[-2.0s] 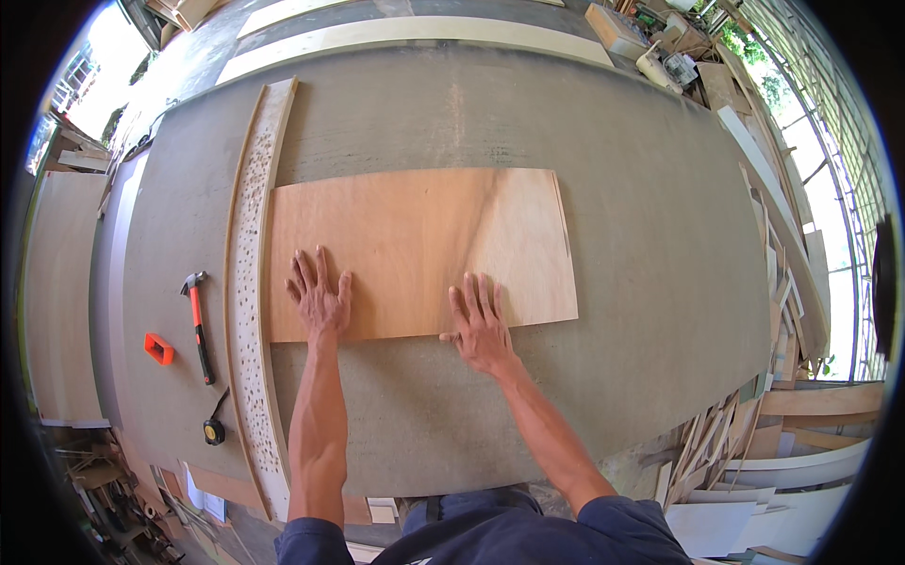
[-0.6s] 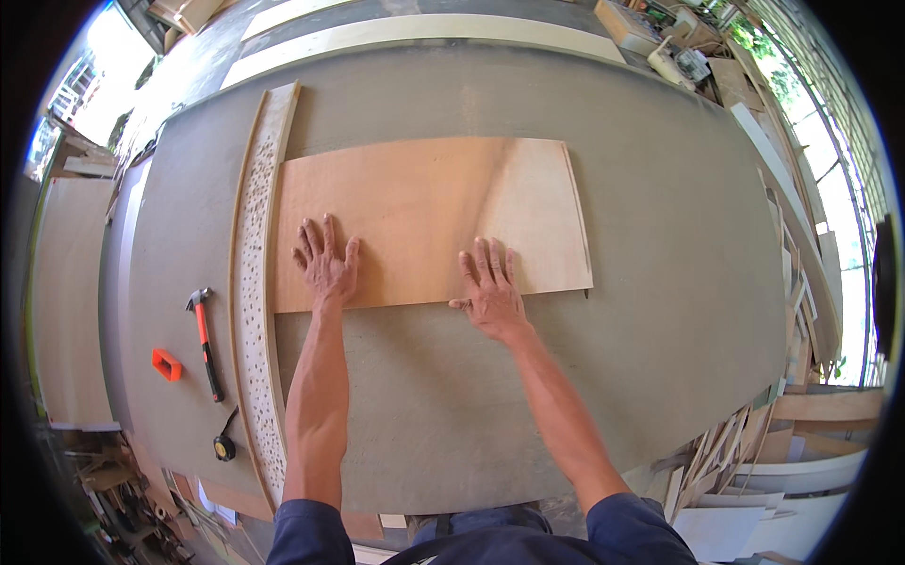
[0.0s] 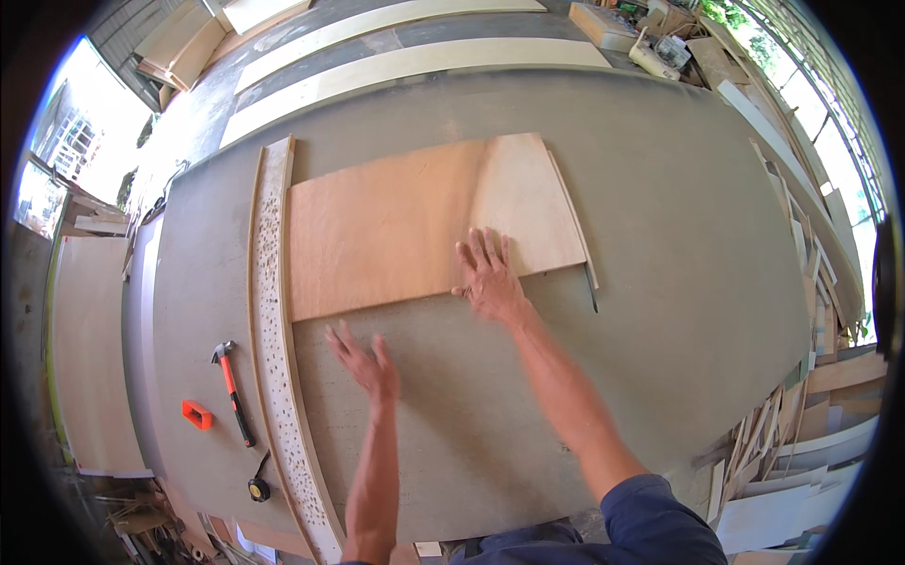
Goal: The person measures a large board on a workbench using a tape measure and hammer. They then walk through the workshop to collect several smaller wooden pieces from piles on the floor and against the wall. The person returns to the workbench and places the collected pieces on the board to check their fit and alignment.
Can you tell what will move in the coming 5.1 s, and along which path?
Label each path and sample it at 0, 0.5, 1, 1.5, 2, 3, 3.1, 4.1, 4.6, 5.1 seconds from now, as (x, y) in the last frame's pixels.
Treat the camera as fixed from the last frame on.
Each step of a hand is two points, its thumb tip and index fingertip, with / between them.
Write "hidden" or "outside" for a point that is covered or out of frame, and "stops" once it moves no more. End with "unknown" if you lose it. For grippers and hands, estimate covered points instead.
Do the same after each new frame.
orange-brown two-tone plywood panel: (436, 222) (411, 172) (411, 172) (411, 172) (418, 159) (809, 344) (808, 343) (776, 269) stops
pale plywood panel with knots: hidden hidden hidden hidden hidden (714, 448) (714, 448) (696, 404) (703, 405) (699, 436)
left hand: (379, 334)/(341, 322) (411, 355)/(370, 339) (411, 354)/(369, 339) (414, 352)/(371, 336) (412, 354)/(368, 340) (406, 466)/(391, 449) (413, 475)/(396, 459) outside outside outside
right hand: (455, 288)/(463, 243) (489, 176)/(491, 169) (596, 198)/(594, 175) (572, 149)/(582, 143) (554, 137)/(548, 142) (795, 401)/(796, 389) (796, 398)/(797, 387) (722, 412)/(727, 397) (725, 416)/(733, 398) (706, 455)/(707, 451)

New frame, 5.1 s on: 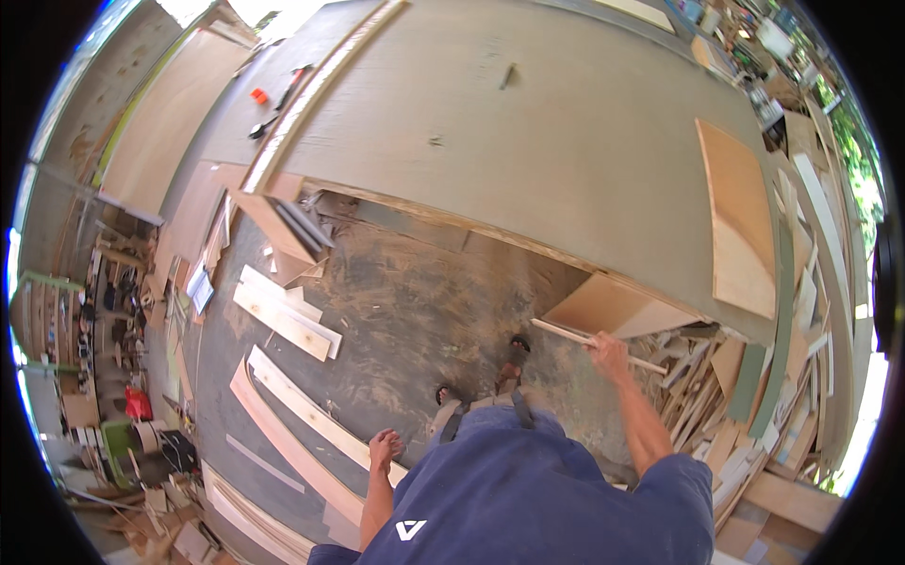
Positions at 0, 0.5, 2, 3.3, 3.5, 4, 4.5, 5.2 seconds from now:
pale plywood panel with knots: (597, 345) (477, 284) (396, 186) (416, 160) (418, 157) (423, 147) (425, 141) (428, 130)
left hand: (393, 432)/(393, 428) (370, 377)/(385, 379) (316, 218)/(325, 221) (356, 138)/(344, 126) (357, 132)/(346, 120) unknown
right hand: (589, 346)/(592, 344) (651, 305)/(654, 299) (494, 198)/(521, 189) (383, 202)/(388, 177) (385, 192)/(390, 168) (392, 178)/(397, 155) (395, 172)/(401, 148) (405, 158)/(410, 132)

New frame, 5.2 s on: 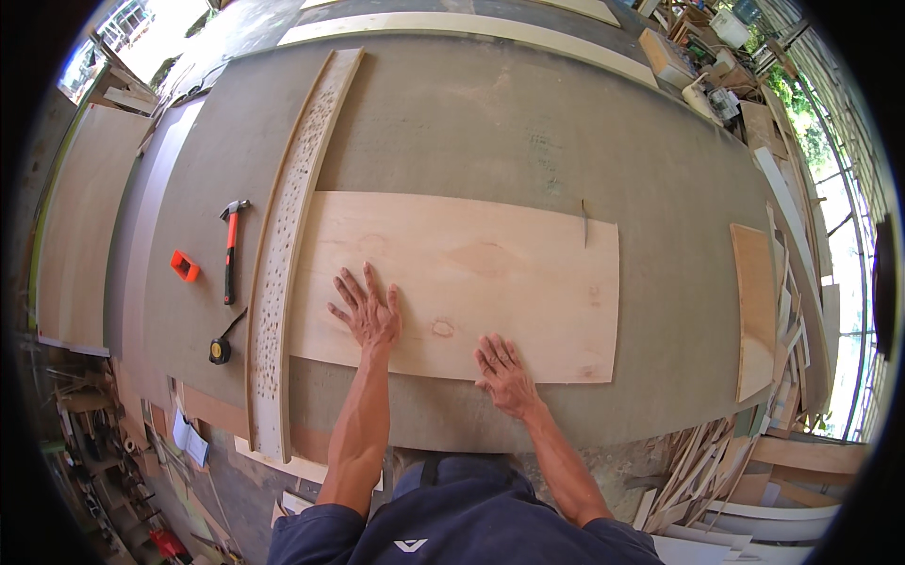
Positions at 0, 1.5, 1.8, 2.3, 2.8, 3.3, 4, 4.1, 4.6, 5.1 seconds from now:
pale plywood panel with knots: (455, 284) (457, 239) (458, 229) (458, 212) (460, 195) (463, 183) (465, 171) (466, 169) (471, 151) (471, 126)
right hand: (480, 383)/(478, 349) (482, 328)/(480, 294) (483, 319)/(482, 285) (483, 296)/(482, 263) (483, 274)/(483, 242) unknown

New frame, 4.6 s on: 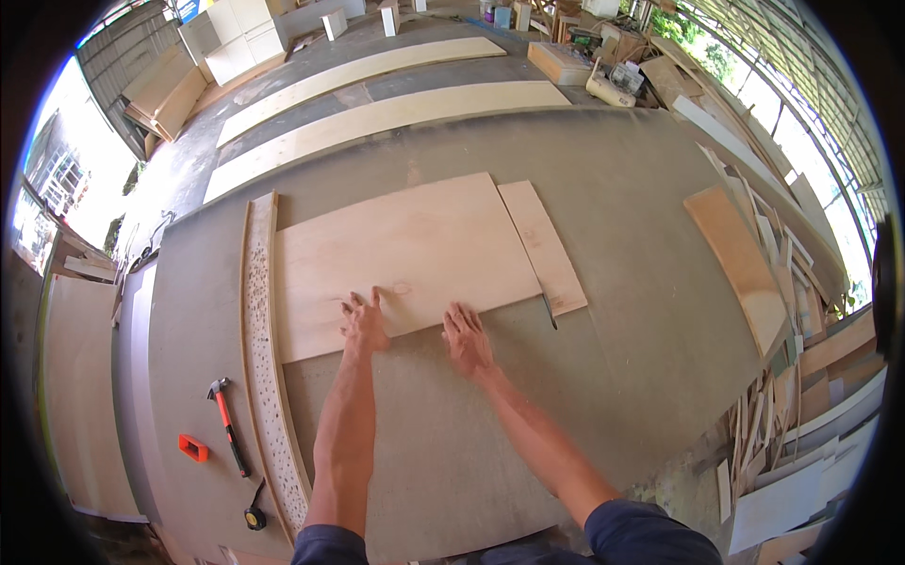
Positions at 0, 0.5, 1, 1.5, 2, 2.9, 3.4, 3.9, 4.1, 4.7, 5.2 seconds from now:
pale plywood panel with knots: (406, 263) (398, 234) (398, 231) (395, 230) (383, 236) (533, 224) (740, 284) (754, 282) stops
plain pale plywood panel: hidden hidden hidden hidden hidden hidden hidden (714, 405) (714, 405) (715, 408) (730, 433)
left hand: (377, 344)/(371, 290) (365, 296)/(365, 251) (367, 296)/(368, 251) (368, 300)/(363, 254) (366, 320)/(348, 290) (339, 399)/(307, 388) (452, 521)/(425, 516) (531, 559)/(508, 558) outside/(517, 564) outside (620, 512)/(613, 502)
right hand: (441, 336)/(439, 316) (534, 225)/(545, 214) (547, 224)/(562, 212) (726, 167)/(719, 144) (486, 216)/(506, 202) (680, 284)/(669, 294) (770, 357)/(761, 357) (756, 357)/(751, 359) (714, 405)/(717, 392) (712, 416)/(713, 403) (750, 423)/(747, 420)

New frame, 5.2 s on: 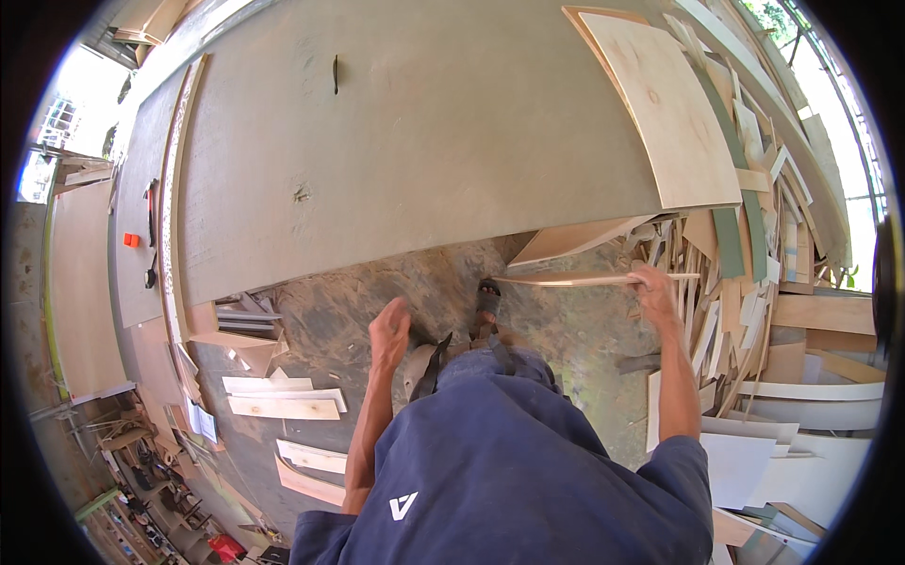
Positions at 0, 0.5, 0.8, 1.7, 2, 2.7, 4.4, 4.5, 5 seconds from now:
plain pale plywood panel: (594, 280) (520, 321) (568, 305) (366, 258) (313, 262) (286, 253) (252, 208) (248, 209) (253, 184)
left hand: (405, 317)/(402, 301) (395, 336)/(392, 320) (373, 339)/(365, 329) (247, 340)/(237, 325) (223, 348)/(221, 342) (238, 322)/(239, 321) (244, 298)/(236, 238) (243, 295)/(236, 235) (241, 271)/(233, 213)
right hand: (637, 285)/(631, 277) (640, 333)/(642, 317) (803, 324)/(811, 299) (622, 237)/(623, 230) (548, 215)/(548, 204) (421, 228)/(432, 206) unknown

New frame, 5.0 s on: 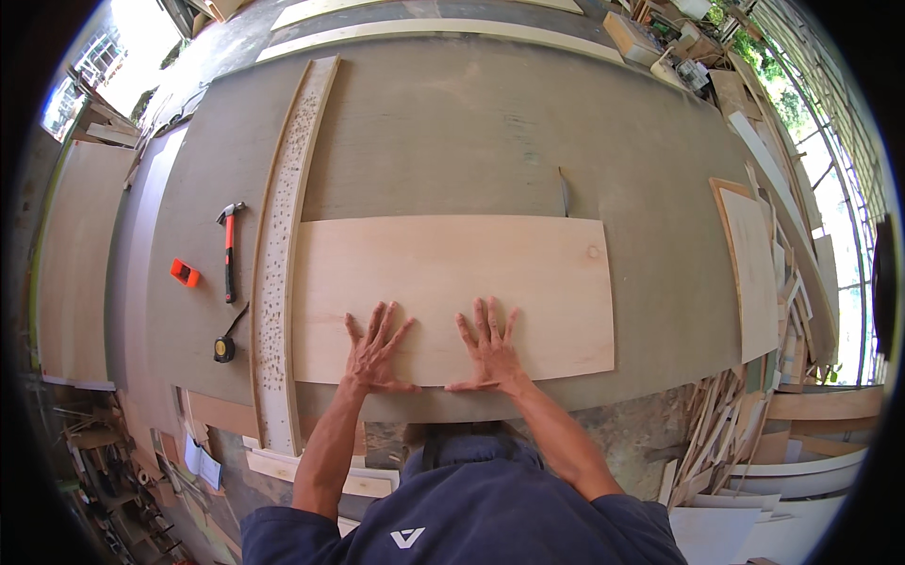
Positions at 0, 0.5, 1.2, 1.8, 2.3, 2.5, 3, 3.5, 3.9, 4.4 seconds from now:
plain pale plywood panel: (455, 297) (457, 287) (459, 265) (459, 246) (452, 221) (453, 212) (454, 190) (455, 176) (456, 163) (455, 150)

